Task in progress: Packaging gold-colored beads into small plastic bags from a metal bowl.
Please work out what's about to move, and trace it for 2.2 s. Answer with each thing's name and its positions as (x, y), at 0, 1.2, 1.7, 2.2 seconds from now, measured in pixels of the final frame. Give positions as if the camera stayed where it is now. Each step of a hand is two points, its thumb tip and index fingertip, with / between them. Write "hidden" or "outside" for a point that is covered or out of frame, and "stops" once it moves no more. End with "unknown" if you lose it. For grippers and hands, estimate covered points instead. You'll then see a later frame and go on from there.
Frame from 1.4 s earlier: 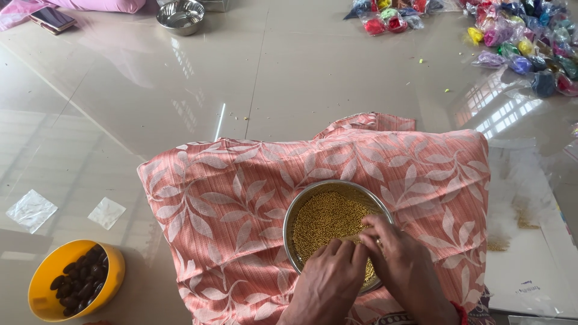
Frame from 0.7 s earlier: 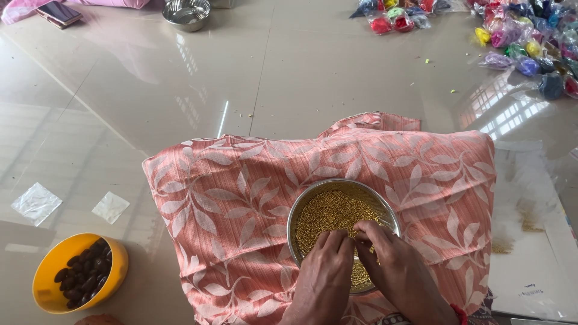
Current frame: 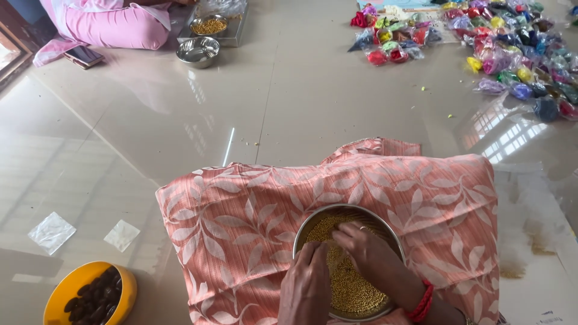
small clear plastic bag: (333, 254) (348, 257) (347, 255) (351, 251)
left hand: (321, 261)/(323, 243) (335, 266)/(342, 250) (339, 266)/(342, 248) (344, 257)/(347, 241)
right hand: (345, 247)/(334, 233) (370, 249)/(350, 248) (352, 254)/(347, 244) (367, 269)/(352, 247)

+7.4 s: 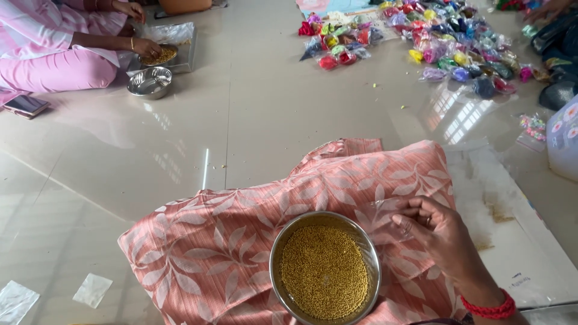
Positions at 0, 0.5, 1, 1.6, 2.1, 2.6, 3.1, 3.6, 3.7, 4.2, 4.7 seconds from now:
small clear plastic bag: (394, 219) (328, 271) (323, 276) (326, 282) (323, 291) (320, 278) (331, 277) (325, 284) (321, 282) (325, 278) (323, 276)
right hand: (397, 220)/(394, 208) (338, 265)/(334, 251) (332, 271)/(327, 251) (325, 288)/(318, 253) (325, 279)/(319, 254) (326, 281)/(321, 253) (325, 277)/(322, 249) (327, 281)/(322, 250) (326, 286)/(323, 259) (326, 289)/(317, 262) (327, 290)/(318, 263)

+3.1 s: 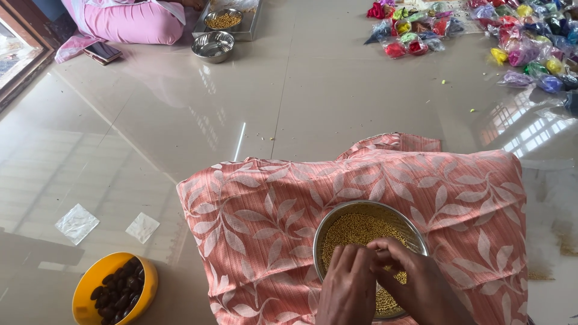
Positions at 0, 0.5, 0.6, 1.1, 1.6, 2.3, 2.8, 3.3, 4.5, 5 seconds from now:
small clear plastic bag: (377, 270) (369, 276) (365, 273) (371, 270) (369, 268) (365, 266) (362, 269) (370, 260) (352, 258) (357, 260)
left hand: (370, 265)/(375, 259) (355, 260)/(357, 252) (351, 256)/(353, 250) (362, 263)/(366, 258) (360, 266)/(363, 255) (358, 263)/(360, 255) (347, 266)/(358, 258) (363, 267)/(366, 250) (339, 258)/(344, 243) (342, 267)/(350, 246)
right hand: (372, 269)/(370, 241) (375, 273)/(374, 242) (374, 278)/(374, 251) (372, 281)/(366, 252) (373, 282)/(366, 254) (378, 279)/(367, 261) (368, 286)/(359, 258) (380, 276)/(369, 255) (389, 278)/(382, 262) (389, 262)/(382, 257)

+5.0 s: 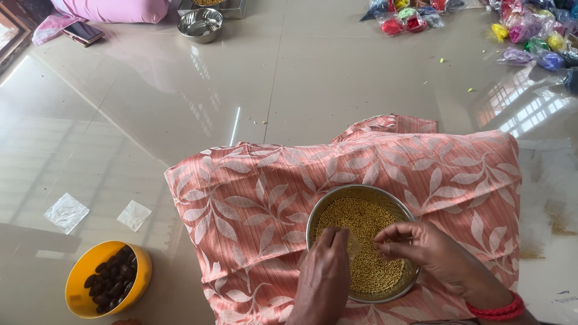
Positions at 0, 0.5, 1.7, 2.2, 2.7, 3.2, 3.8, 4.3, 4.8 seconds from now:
small clear plastic bag: (352, 246) (365, 248) (369, 246) (369, 246) (376, 242) (374, 223) (372, 224) (373, 222) (376, 226)
left hand: (338, 252)/(345, 232) (350, 255)/(356, 239) (363, 253)/(362, 230) (361, 252)/(365, 237) (370, 238)/(374, 227) (362, 232)/(365, 232) (363, 231)/(366, 237) (362, 231)/(364, 234) (365, 236)/(365, 238)
right hand: (384, 247)/(377, 242) (385, 246)/(368, 242) (383, 244)/(371, 233) (384, 256)/(365, 236) (381, 254)/(377, 242) (389, 251)/(395, 247) (389, 257)/(383, 239) (397, 243)/(388, 239) (393, 247)/(389, 236)

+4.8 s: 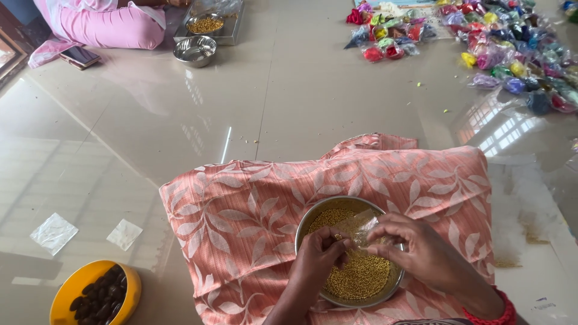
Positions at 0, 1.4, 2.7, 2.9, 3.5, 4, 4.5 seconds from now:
small clear plastic bag: (358, 229) (493, 236) stops
left hand: (348, 241)/(349, 242) (335, 254)/(335, 241) (336, 266)/(336, 250) stops
right hand: (373, 249)/(370, 239) (511, 247)/(506, 235) outside outside outside/(552, 320) outside outside

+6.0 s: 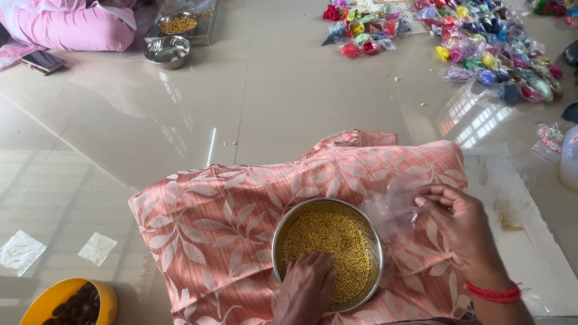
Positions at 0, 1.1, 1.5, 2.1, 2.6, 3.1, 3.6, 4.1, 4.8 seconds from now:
small clear plastic bag: hidden (349, 239) (347, 251) (333, 259) (328, 260) (326, 254) (326, 255) (327, 259) (331, 255)
left hand: (334, 271)/(333, 259) (338, 252)/(331, 256) (343, 262)/(332, 266) (329, 270)/(328, 261) (313, 274)/(320, 252) (316, 271)/(319, 257) (315, 268)/(318, 254) (324, 267)/(323, 260) (325, 267)/(324, 247)
right hand: (417, 204)/(416, 193) (372, 250)/(370, 218) (359, 271)/(351, 251) (346, 283)/(331, 264) (339, 288)/(326, 273) (340, 249)/(331, 232) (352, 244)/(346, 239) (350, 246)/(333, 248) (352, 261)/(337, 242)

